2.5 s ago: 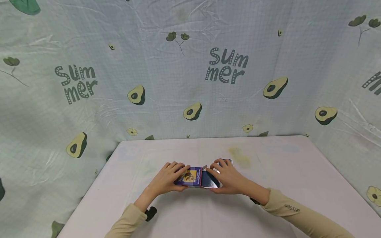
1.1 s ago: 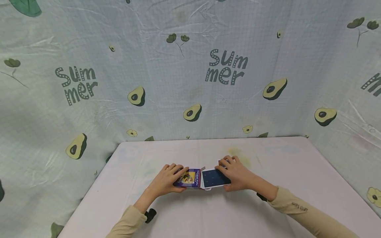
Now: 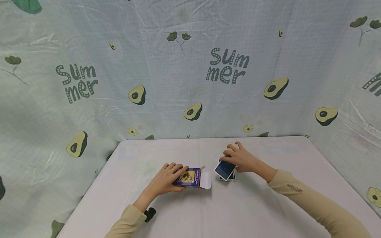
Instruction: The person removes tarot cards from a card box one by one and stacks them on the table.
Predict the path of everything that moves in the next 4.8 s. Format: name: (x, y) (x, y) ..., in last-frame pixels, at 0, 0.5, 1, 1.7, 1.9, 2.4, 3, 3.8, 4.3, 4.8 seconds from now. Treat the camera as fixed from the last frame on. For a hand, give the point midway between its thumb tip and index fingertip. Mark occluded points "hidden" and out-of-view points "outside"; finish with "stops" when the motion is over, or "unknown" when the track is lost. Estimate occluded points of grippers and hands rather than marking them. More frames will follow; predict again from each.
right hand: (226, 165) (223, 164) (224, 166) (223, 167) (223, 166) (218, 166) (205, 183) (205, 184) (207, 184) (209, 188)

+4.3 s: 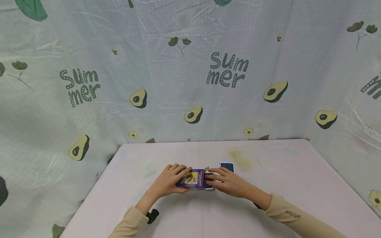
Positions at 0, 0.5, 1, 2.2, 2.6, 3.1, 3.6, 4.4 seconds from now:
blue-backed tarot card: (208, 180) (208, 183) (209, 183) (210, 183) (211, 183) (213, 183) (215, 182) (217, 179)
right hand: (207, 186) (209, 190) (205, 189) (208, 188) (208, 187) (211, 185) (213, 183) (216, 180)

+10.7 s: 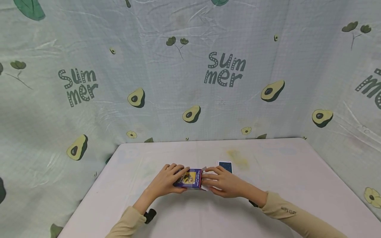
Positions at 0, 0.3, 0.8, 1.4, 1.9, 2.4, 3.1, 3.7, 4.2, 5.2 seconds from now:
blue-backed tarot card: hidden hidden hidden (203, 180) (205, 180) (206, 180) (206, 180) (210, 180) (215, 177) (226, 164)
right hand: (202, 186) (202, 187) (202, 187) (202, 186) (203, 186) (203, 187) (208, 187) (218, 185) (222, 183) (230, 173)

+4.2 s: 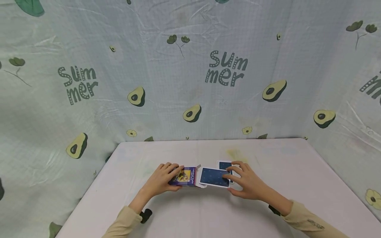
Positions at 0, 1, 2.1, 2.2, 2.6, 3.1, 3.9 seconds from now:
blue-backed tarot card: (215, 177) (226, 164) (229, 169) (228, 169) (226, 171) stops
right hand: (222, 184) (230, 173) (226, 174) (225, 175) (224, 178) (224, 176) (220, 177)

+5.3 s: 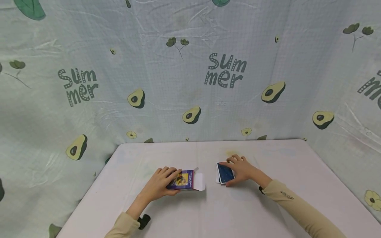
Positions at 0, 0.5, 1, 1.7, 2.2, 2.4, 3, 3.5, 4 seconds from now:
purple tarot card box: (180, 180) (181, 179) (182, 180) (182, 180) (182, 181) (182, 182) (185, 182) (186, 185) (187, 188)
right hand: (221, 174) (221, 175) (219, 175) (219, 175) (223, 169) (227, 170) (235, 174) stops

